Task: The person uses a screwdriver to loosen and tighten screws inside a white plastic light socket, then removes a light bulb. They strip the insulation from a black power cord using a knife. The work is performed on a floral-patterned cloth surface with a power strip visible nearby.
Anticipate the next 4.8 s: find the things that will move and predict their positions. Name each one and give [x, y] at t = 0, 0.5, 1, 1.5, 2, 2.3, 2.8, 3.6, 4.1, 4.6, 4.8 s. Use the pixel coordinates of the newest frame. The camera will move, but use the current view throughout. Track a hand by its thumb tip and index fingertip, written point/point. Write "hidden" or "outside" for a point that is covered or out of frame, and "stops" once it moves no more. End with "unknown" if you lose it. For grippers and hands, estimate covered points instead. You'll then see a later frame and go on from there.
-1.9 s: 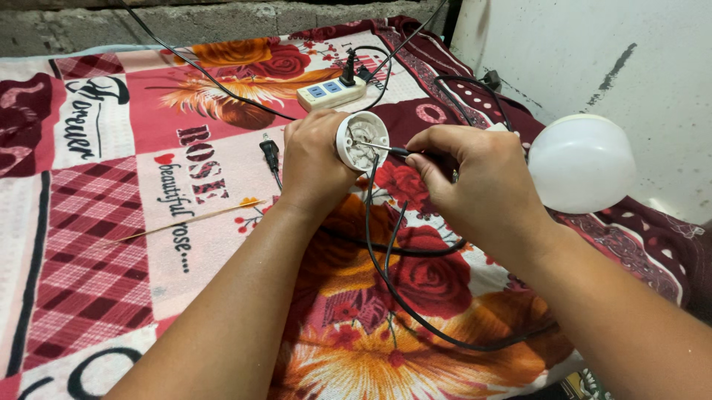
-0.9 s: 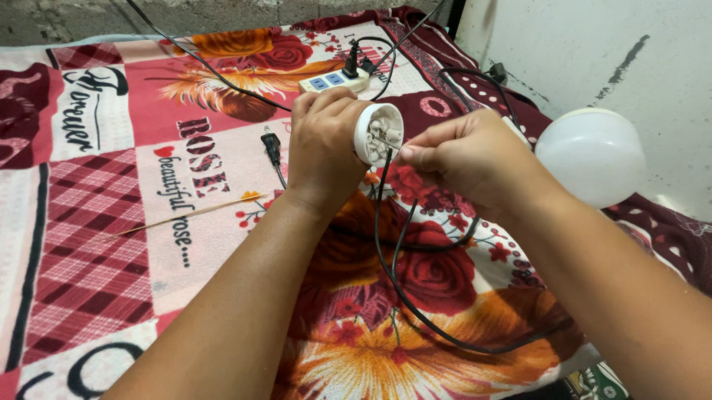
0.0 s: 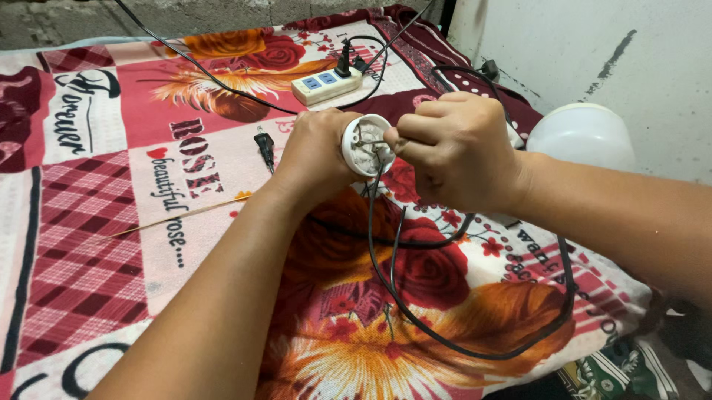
white plastic light socket: [368, 144] [368, 139] [368, 137] [369, 134] [371, 139] [372, 150] [369, 148] [372, 130] [334, 100] [332, 110] [332, 110]
small thin black screwdriver: [380, 142] [392, 135] [387, 139] [384, 147] [388, 145] [390, 151] [388, 148] [390, 131] hidden hidden hidden
small white light bulb: hidden hidden hidden hidden hidden hidden hidden hidden [394, 139] [396, 146] [393, 153]
left hand: [379, 160]/[370, 143] [375, 151]/[371, 131] [381, 146]/[369, 129] [378, 134]/[364, 123] [388, 145]/[366, 136] [383, 157]/[369, 148] [379, 166]/[373, 143] [388, 138]/[378, 124] [370, 96]/[368, 86] [359, 102]/[359, 92] [361, 103]/[358, 87]
right hand: [415, 154]/[393, 144] [403, 131]/[405, 129] [400, 142]/[400, 143] [391, 151]/[388, 176] [408, 162]/[395, 157] [423, 186]/[402, 149] [418, 162]/[400, 142] [400, 141]/[413, 143] [385, 171]/[416, 113] [379, 145]/[394, 137] [391, 134]/[377, 149]

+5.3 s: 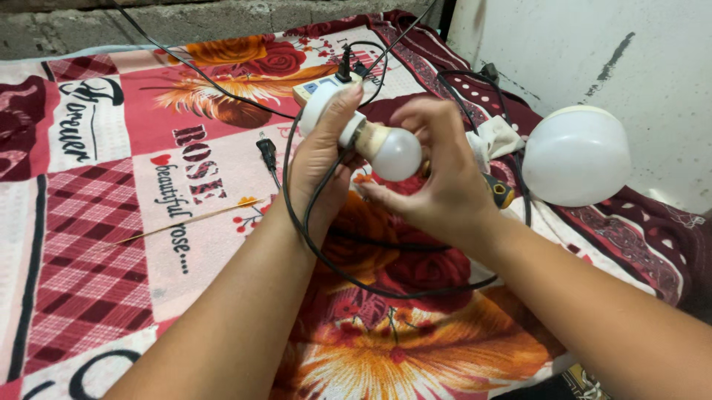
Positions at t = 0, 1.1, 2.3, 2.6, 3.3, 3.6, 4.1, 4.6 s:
white plastic light socket: [323, 109] [315, 109] [326, 139] [330, 140] [333, 142] [335, 144] [338, 148] [335, 149]
large black and yellow screwdriver: [497, 192] hidden [450, 143] [446, 140] [447, 143] [449, 143] [451, 154] [442, 149]
small white light bulb: [389, 151] [412, 134] [427, 117] stops
left hand: [348, 95]/[355, 94] [348, 94]/[354, 92] [339, 146]/[325, 129] [336, 144]/[327, 123] [340, 152]/[329, 127] [343, 153]/[332, 128] [349, 160]/[341, 134] [345, 162]/[335, 130]
right hand: [372, 182]/[404, 122] [398, 143]/[421, 115] [479, 137]/[469, 132] [473, 128]/[465, 125] [474, 130]/[467, 129] [474, 136]/[468, 131] [468, 143]/[484, 177] [459, 167]/[482, 158]

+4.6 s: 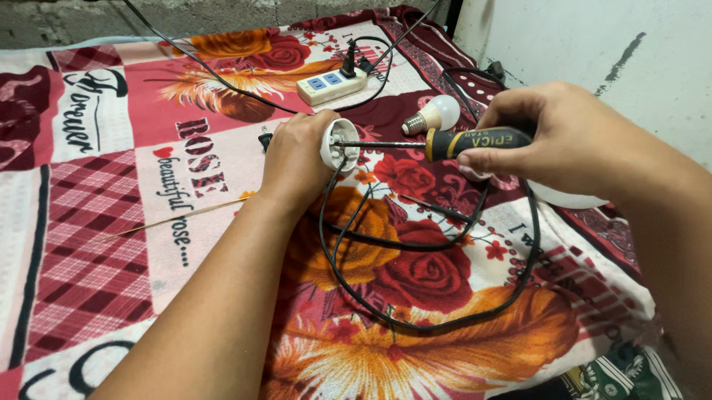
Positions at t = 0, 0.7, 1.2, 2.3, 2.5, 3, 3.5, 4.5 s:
white plastic light socket: [339, 144] [322, 148] [315, 145] [301, 151] [301, 151] [298, 151] [295, 149] [292, 148]
large black and yellow screwdriver: [447, 144] [420, 147] [414, 153] [400, 165] [399, 164] [398, 154] [397, 131] [397, 126]
left hand: [349, 158]/[339, 125] [336, 164]/[326, 141] [327, 159]/[321, 134] [315, 171]/[315, 146] [315, 170]/[314, 148] [311, 170]/[309, 149] [312, 170]/[310, 142] [312, 171]/[308, 138]
right hand: [464, 163]/[488, 154] [449, 171]/[460, 130] [439, 127]/[481, 175] [427, 175]/[452, 190] [439, 191]/[452, 182] [451, 127]/[447, 142] [449, 156]/[442, 108] [487, 115]/[479, 78]

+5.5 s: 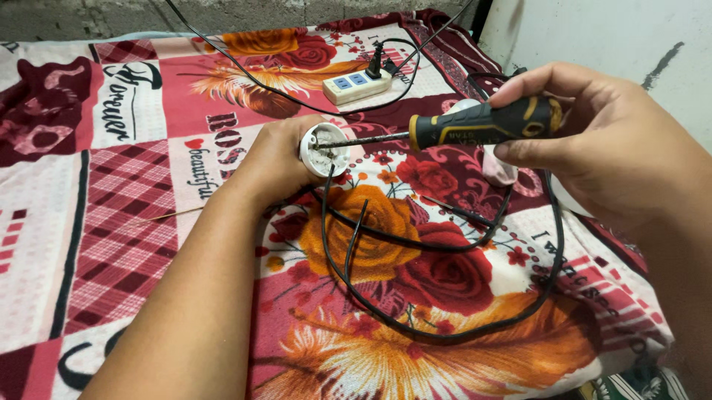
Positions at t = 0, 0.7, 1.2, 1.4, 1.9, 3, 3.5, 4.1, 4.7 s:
white plastic light socket: [325, 150] [324, 148] [327, 147] [334, 141] [365, 150] stops
large black and yellow screwdriver: [434, 130] [437, 134] [466, 110] [451, 139] hidden [481, 175] stops
left hand: [340, 169]/[339, 143] [341, 169]/[338, 140] [341, 166]/[338, 141] [347, 160]/[345, 138] [378, 169]/[372, 149] [374, 174]/[368, 152] [375, 173]/[370, 150] stops
right hand: [501, 150]/[498, 104] [495, 151]/[488, 119] [536, 119]/[533, 88] [496, 124]/[493, 131] [395, 149]/[405, 140] [361, 161]/[371, 144] [363, 156]/[375, 141] [364, 158]/[375, 148] [364, 165]/[373, 148]

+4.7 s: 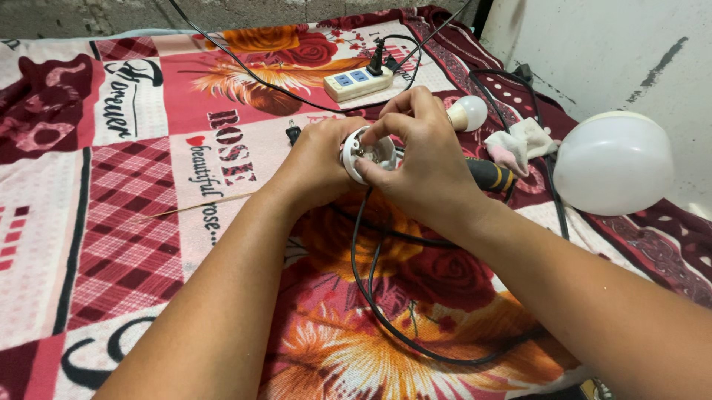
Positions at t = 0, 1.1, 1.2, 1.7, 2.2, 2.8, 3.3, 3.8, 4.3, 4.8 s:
left hand: [377, 175]/[374, 152] [380, 177]/[377, 155] [379, 179]/[376, 157] [376, 178]/[374, 156] [379, 182]/[376, 160] [374, 177]/[370, 157] [373, 166]/[366, 143] [378, 157]/[367, 138] [376, 149]/[367, 130] [381, 145]/[372, 131]
right hand: [364, 163]/[373, 146] [367, 163]/[371, 148] [366, 163]/[371, 148] [366, 162]/[375, 151] [366, 166]/[373, 151] [365, 160]/[369, 149] [407, 178]/[416, 175] [370, 137]/[380, 130] [363, 136]/[368, 132] [372, 136]/[369, 130]

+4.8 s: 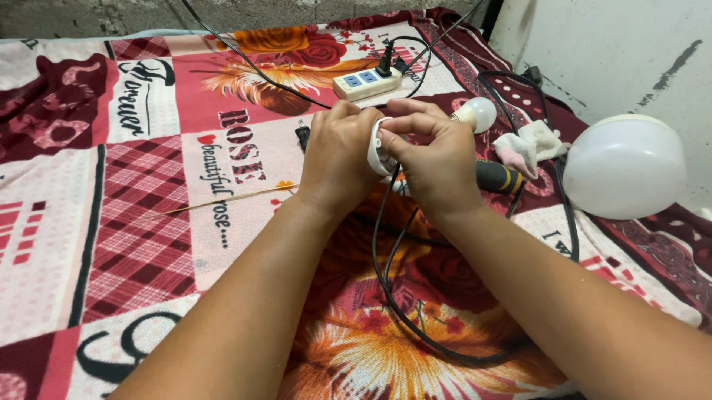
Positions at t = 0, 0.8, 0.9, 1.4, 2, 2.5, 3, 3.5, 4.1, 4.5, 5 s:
white plastic light socket: [379, 147] [370, 129] [371, 127] [367, 118] [347, 123] [370, 125] [286, 125] [278, 138] stops
black power cord: [387, 291] [387, 291] [387, 291] [382, 269] [395, 255] [391, 267] [399, 268] [403, 277] [395, 306] [398, 313] [404, 298]
left hand: [391, 145]/[382, 131] [383, 137]/[371, 115] [383, 132]/[370, 109] [394, 130]/[366, 104] [360, 138]/[338, 110] [376, 128]/[361, 109] [316, 147]/[261, 105] [423, 210]/[389, 174] [400, 221]/[390, 213] [382, 186]/[372, 187] [318, 184]/[307, 179]
right hand: [382, 136]/[379, 129] [426, 151]/[427, 144] [418, 160]/[418, 160] [409, 190]/[408, 181] [425, 172]/[422, 165] [381, 179]/[380, 175] [408, 179]/[402, 162] [420, 173]/[413, 175] [463, 187]/[448, 182] [435, 216]/[430, 214] [396, 219]/[390, 217]

